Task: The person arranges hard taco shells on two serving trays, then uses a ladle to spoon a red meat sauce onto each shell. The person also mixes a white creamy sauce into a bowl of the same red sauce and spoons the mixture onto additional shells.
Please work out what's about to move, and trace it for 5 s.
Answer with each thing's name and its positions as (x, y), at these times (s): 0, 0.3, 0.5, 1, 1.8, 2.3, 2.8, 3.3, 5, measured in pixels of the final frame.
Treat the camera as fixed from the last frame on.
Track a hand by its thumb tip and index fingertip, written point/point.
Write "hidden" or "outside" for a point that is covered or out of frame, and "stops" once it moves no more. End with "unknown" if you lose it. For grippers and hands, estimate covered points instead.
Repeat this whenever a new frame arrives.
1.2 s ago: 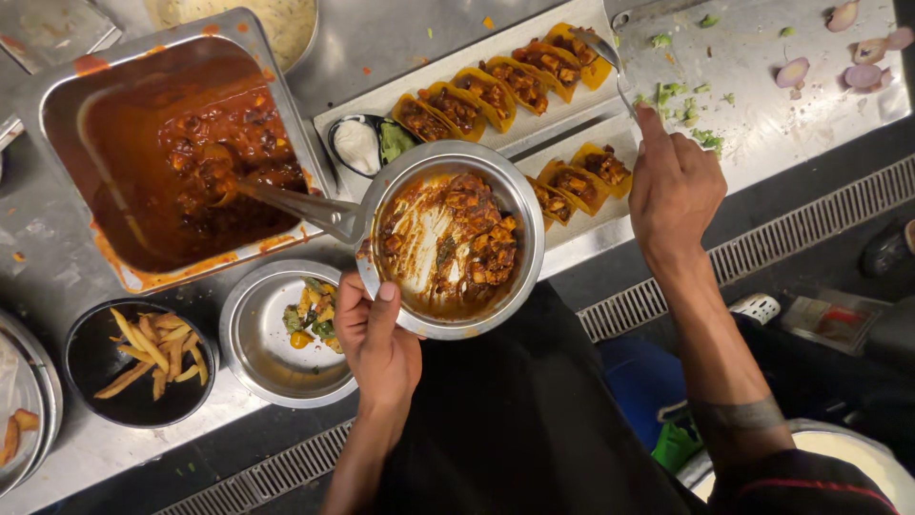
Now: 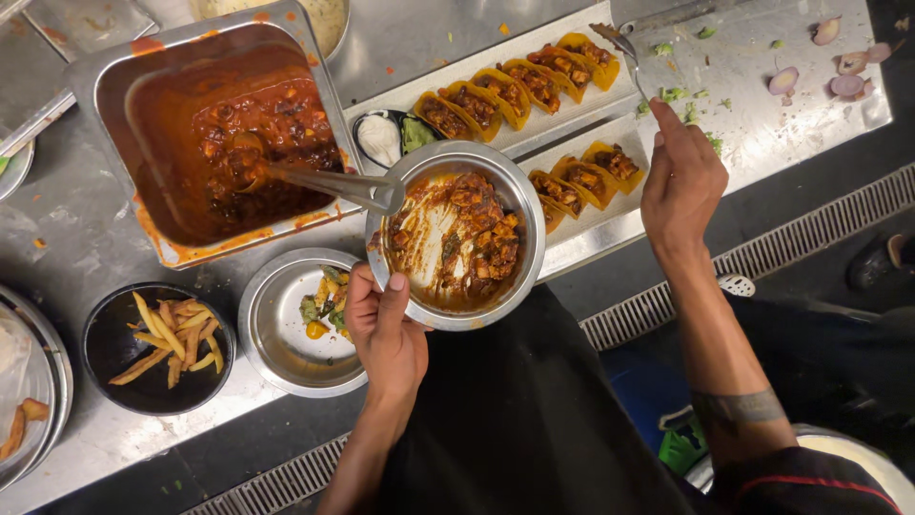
steel bowl of red meat filling: (455, 236) (457, 245) (420, 282) (441, 343) (715, 54) (719, 75) (725, 107) (734, 160) hidden
metal spoon: (635, 74) (659, 123) (501, 323) (480, 387) (727, 97) (730, 122) (734, 159) (742, 218) hidden
left hand: (397, 279)/(396, 281) (396, 280)/(395, 279) (363, 321)/(361, 310) (377, 356)/(378, 345) (458, 399)/(425, 380) (494, 415)/(473, 418) (519, 428)/(497, 428) (451, 420)/(432, 412) unknown
right hand: (666, 141)/(660, 105) (681, 185)/(676, 153) (573, 355)/(553, 333) (562, 352)/(559, 285) (763, 83)/(762, 77) unknown

